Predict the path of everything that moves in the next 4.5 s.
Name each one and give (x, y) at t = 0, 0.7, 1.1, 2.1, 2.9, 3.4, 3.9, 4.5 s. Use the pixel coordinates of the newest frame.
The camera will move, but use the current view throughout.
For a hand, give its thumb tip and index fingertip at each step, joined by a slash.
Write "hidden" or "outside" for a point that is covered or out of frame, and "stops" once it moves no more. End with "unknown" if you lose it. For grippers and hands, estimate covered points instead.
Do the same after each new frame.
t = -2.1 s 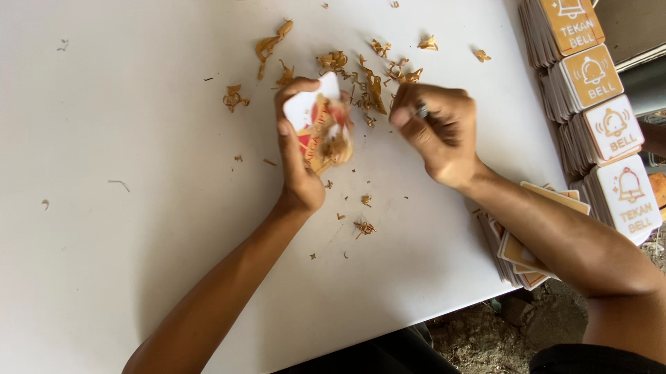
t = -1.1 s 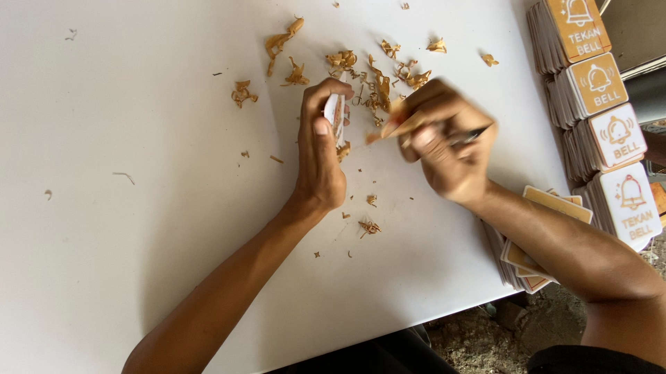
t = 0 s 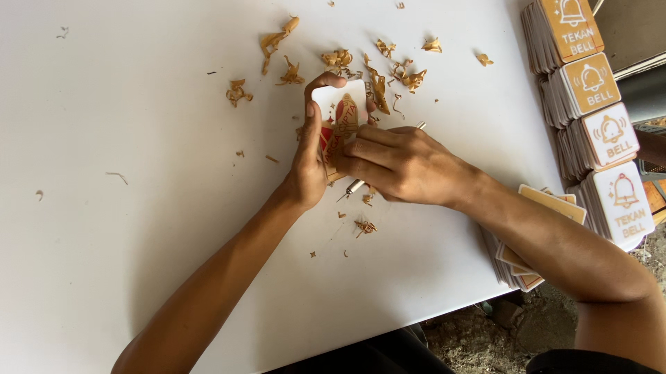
white TEKAN BELL acrylic sign: (341, 125) (352, 138) (354, 145) (347, 135) (353, 141) (331, 130) (324, 163) (313, 133)
silver pen-shaped pick tool: (385, 159) (387, 168) (401, 144) (385, 160) (393, 174) (417, 173) (392, 172) (426, 116)
brown masking paper with red print: (338, 145) (344, 153) (357, 139) (340, 145) (358, 131) (376, 156) (360, 159) (398, 147)
left hand: (308, 110)/(342, 83) (300, 118)/(372, 104) (286, 124)/(379, 95) (307, 129)/(362, 110) (297, 116)/(371, 99) (254, 103)/(289, 72) (323, 124)/(311, 94) (296, 122)/(291, 91)
right hand: (338, 173)/(339, 169) (343, 166)/(341, 162) (377, 120)/(375, 119) (328, 199)/(331, 156) (373, 139)/(359, 141) (384, 143)/(369, 145) (365, 146)/(354, 151) (417, 92)/(396, 87)

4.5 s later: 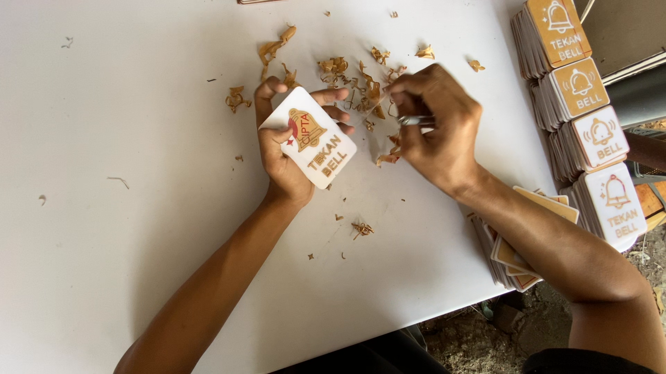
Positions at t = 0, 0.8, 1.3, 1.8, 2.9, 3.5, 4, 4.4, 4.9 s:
white TEKAN BELL acrylic sign: (309, 137) (324, 137) (331, 136) (335, 127) (319, 110) (324, 113) stops
silver pen-shaped pick tool: (418, 121) (398, 89) (399, 150) (404, 139) (386, 112) hidden hidden hidden hidden
brown masking paper with red print: (392, 151) (404, 53) stops
left hand: (293, 127)/(288, 98) (286, 116)/(303, 95) (326, 122)/(312, 101) (285, 112)/(318, 107) (289, 103)/(304, 61) (301, 115)/(320, 73) (282, 105)/(318, 74) (280, 105)/(316, 80) (287, 105)/(322, 80)
right hand: (409, 98)/(389, 93) (409, 96)/(383, 72) (354, 139)/(379, 142) (363, 128)/(384, 134) (375, 111)/(375, 101) (370, 126)/(344, 118) (369, 126)/(343, 116) (357, 130)/(339, 115) (369, 130)/(339, 108)

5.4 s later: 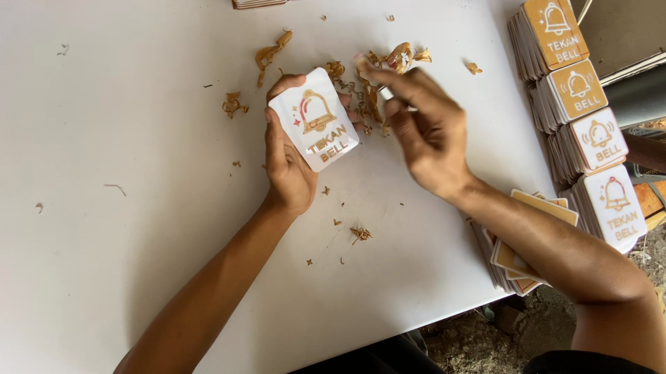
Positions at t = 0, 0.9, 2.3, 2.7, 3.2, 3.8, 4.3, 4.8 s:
white TEKAN BELL acrylic sign: (314, 119) (334, 127) (336, 130) (331, 126) (319, 119) (318, 116) (322, 119) (315, 114)
silver pen-shaped pick tool: (395, 98) hidden hidden (383, 121) hidden hidden hidden (382, 107)
left hand: (268, 110)/(309, 82) (295, 116)/(335, 86) (298, 112)/(337, 89) (293, 107)/(329, 84) (279, 104)/(310, 79) (276, 106)/(310, 84) (280, 106)/(315, 85) (267, 103)/(300, 73)
right hand: (389, 102)/(374, 72) (371, 119)/(350, 107) (375, 116)/(346, 104) (381, 117)/(366, 82) (365, 132)/(339, 125) (352, 136)/(333, 123) (359, 137)/(333, 118) (378, 111)/(364, 79)

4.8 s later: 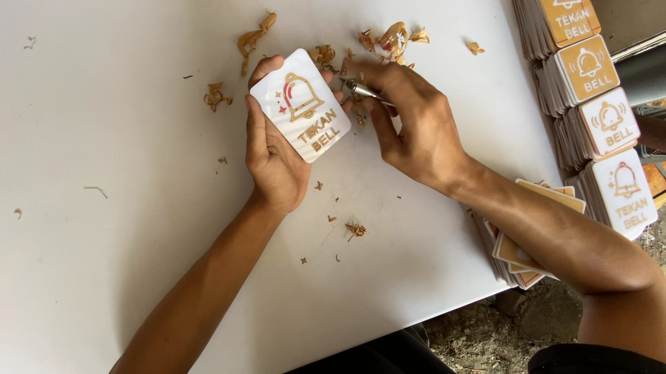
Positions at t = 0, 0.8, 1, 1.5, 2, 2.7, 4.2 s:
silver pen-shaped pick tool: (375, 96) hidden hidden hidden hidden (383, 133) hidden
right hand: (371, 100)/(354, 66) (350, 124)/(325, 118) (350, 126)/(323, 119) (352, 124)/(320, 116) (385, 106)/(349, 74) (362, 138)/(325, 136) (360, 121)/(327, 114)

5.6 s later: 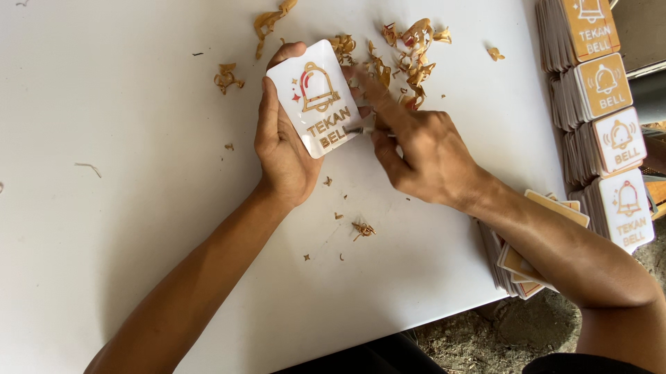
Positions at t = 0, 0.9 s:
silver pen-shaped pick tool: (381, 131) (390, 118)
right hand: (382, 133)/(364, 70) (383, 128)/(358, 96)

